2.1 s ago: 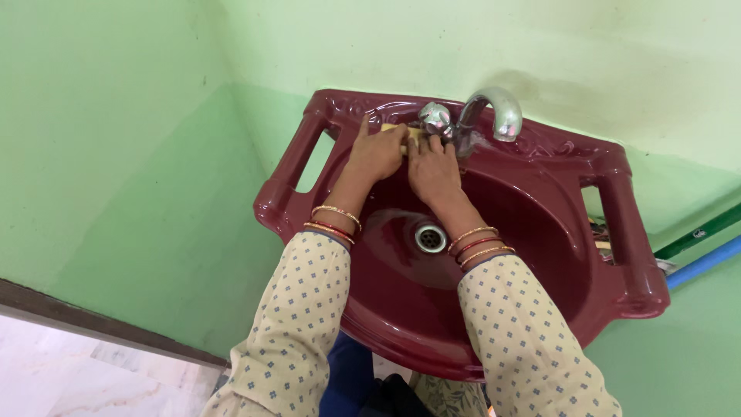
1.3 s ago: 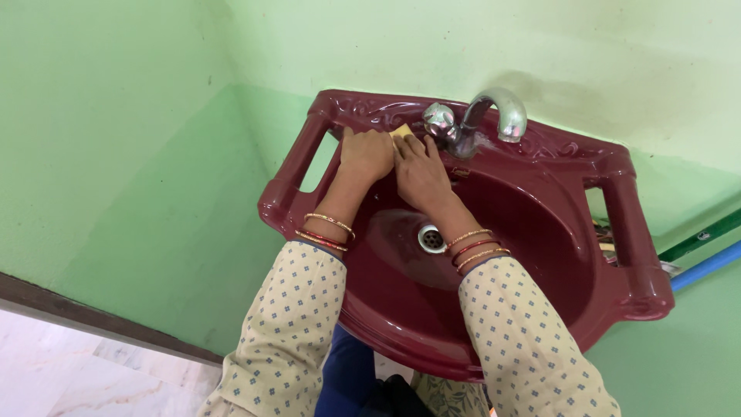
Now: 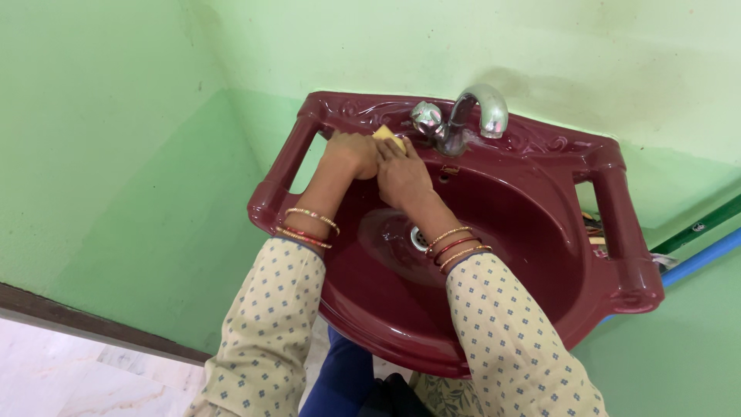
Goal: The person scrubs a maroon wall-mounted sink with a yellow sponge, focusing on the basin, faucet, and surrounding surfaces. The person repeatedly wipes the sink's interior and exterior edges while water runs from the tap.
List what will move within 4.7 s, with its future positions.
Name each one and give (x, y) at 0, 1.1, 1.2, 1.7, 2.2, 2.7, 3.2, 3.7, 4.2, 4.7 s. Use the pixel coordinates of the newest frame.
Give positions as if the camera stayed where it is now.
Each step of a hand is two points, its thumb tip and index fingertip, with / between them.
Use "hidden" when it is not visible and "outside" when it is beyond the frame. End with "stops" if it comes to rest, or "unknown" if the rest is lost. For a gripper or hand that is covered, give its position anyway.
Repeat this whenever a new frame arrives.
yellow sponge: (388, 139) (382, 135) (375, 134) (354, 148) (327, 176) (322, 176) (353, 144) (387, 135) (402, 134) (419, 145)
left hand: (367, 161)/(366, 156) (366, 143)/(378, 132) (364, 153)/(371, 130) (344, 164)/(344, 149) (323, 199)/(323, 182) (323, 203)/(315, 187) (344, 165)/(347, 146) (371, 153)/(382, 133) (392, 155)/(408, 138) (410, 175)/(422, 162)
right hand: (388, 177)/(376, 146) (382, 167)/(383, 136) (378, 169)/(376, 138) (367, 182)/(356, 158) (344, 202)/(334, 185) (339, 204)/(326, 192) (363, 175)/(355, 152) (392, 160)/(389, 139) (415, 155)/(415, 145) (430, 156)/(432, 158)

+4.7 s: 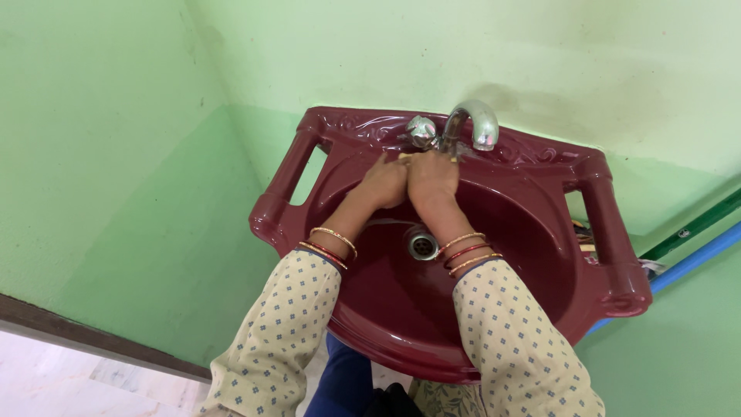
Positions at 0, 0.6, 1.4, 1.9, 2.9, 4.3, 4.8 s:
yellow sponge: (410, 158) (466, 164) (495, 160) (500, 162) (550, 168) (565, 194) (581, 213)
left hand: (401, 187)/(414, 174) (470, 189)/(475, 178) (495, 179)/(489, 167) (497, 188)/(501, 171) (544, 211)/(548, 175) (552, 217)/(558, 211) (563, 240)/(568, 232)
right hand: (420, 168)/(422, 170) (481, 175)/(490, 166) (506, 170)/(505, 162) (513, 171)/(516, 167) (557, 181)/(570, 168) (571, 210)/(584, 203) (592, 228)/(588, 216)

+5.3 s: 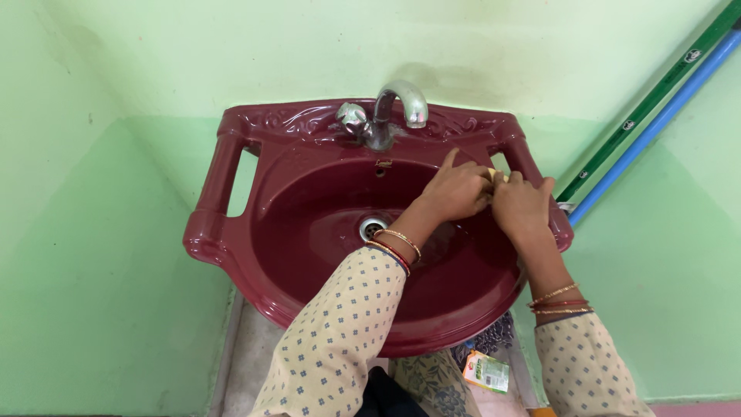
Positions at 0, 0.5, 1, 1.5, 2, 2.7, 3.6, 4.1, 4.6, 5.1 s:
yellow sponge: (496, 177) (505, 188) (517, 216) (522, 231) (521, 222) (518, 217) (490, 178) (432, 142) (409, 128) (414, 135)
left hand: (486, 202)/(488, 192) (486, 215)/(496, 204) (493, 240)/(501, 231) (497, 249)/(506, 240) (503, 246)/(505, 237) (503, 241)/(503, 230) (478, 212)/(487, 187) (424, 165)/(431, 145) (410, 142)/(408, 128) (405, 150)/(408, 136)
right hand: (505, 189)/(502, 175) (507, 206)/(511, 185) (512, 232)/(514, 213) (512, 241)/(520, 231) (516, 238)/(519, 222) (514, 229)/(516, 214) (499, 198)/(499, 178) (443, 158)/(443, 154) (419, 140)/(415, 131) (420, 146)/(415, 140)

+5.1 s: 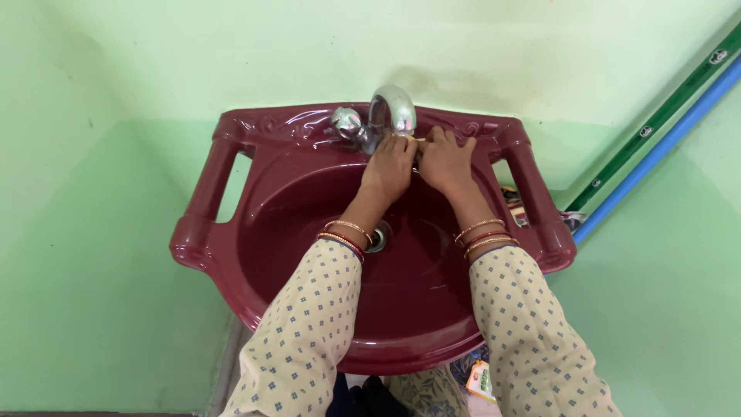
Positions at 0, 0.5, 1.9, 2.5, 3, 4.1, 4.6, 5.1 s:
yellow sponge: (417, 142) (432, 144) (431, 144) (408, 142) (427, 153) (477, 177) (484, 182) (486, 186)
left hand: (408, 158)/(410, 144) (440, 178)/(435, 148) (427, 155)/(423, 160) (409, 156)/(405, 162) (426, 168)/(417, 166) (466, 209)/(472, 192) (473, 212)/(480, 195) (472, 222)/(486, 198)
right hand: (423, 155)/(418, 148) (444, 152)/(444, 147) (443, 148)/(447, 150) (413, 164)/(414, 148) (435, 160)/(434, 154) (488, 186)/(487, 183) (484, 196)/(495, 195) (496, 198)/(499, 193)

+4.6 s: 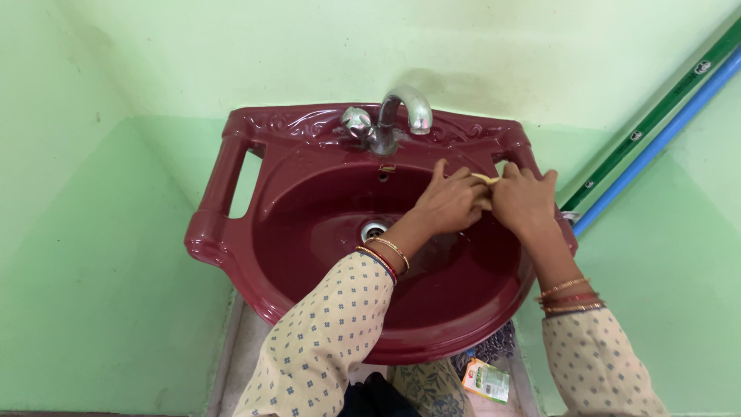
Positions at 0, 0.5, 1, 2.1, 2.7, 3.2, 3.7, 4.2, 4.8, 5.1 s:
yellow sponge: (487, 183) (490, 187) (505, 212) (504, 217) (513, 245) (518, 275) (497, 304) (528, 263) (519, 273) (506, 290)
left hand: (477, 212)/(484, 195) (476, 221)/(490, 198) (485, 242)/(502, 225) (491, 250)/(507, 232) (501, 268)/(512, 255) (496, 315)/(502, 290) (494, 364)/(498, 320) (527, 334)/(530, 294) (517, 335)/(519, 296) (504, 346)/(505, 306)
right hand: (488, 196)/(497, 196) (499, 198)/(502, 194) (510, 224)/(510, 216) (515, 229)/(509, 222) (520, 257)/(518, 246) (515, 296)/(515, 273) (496, 332)/(508, 307) (534, 284)/(541, 258) (524, 293)/(531, 264) (509, 311)/(518, 282)

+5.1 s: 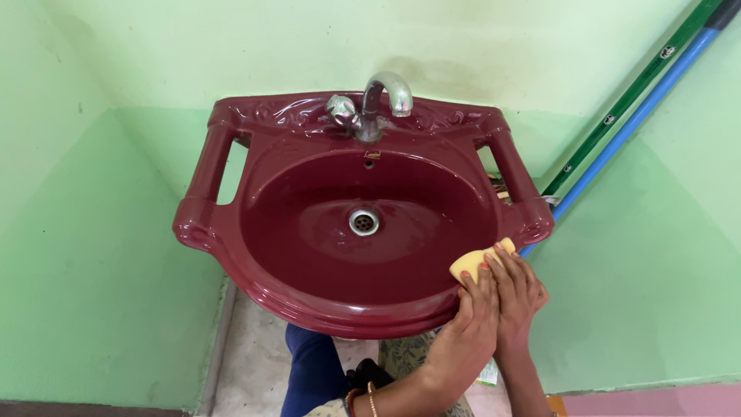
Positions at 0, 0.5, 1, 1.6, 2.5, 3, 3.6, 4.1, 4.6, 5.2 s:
yellow sponge: (480, 263) (445, 294) (470, 271) (488, 242) (439, 288) (407, 302) (450, 288) (408, 308) (347, 317) (317, 316)
left hand: (480, 315)/(480, 277) (447, 348)/(445, 309) (484, 318)/(483, 281) (495, 288)/(498, 251) (445, 343)/(444, 305) (407, 353)/(408, 320) (449, 347)/(457, 309) (402, 350)/(405, 330) (338, 349)/(341, 340) (299, 344)/(303, 339)
right hand: (484, 283)/(492, 256) (453, 310)/(453, 288) (489, 279)/(484, 265) (503, 247)/(494, 236) (445, 302)/(450, 287) (421, 322)/(418, 300) (468, 307)/(461, 288) (416, 336)/(416, 306) (352, 344)/(355, 319) (306, 352)/(311, 322)

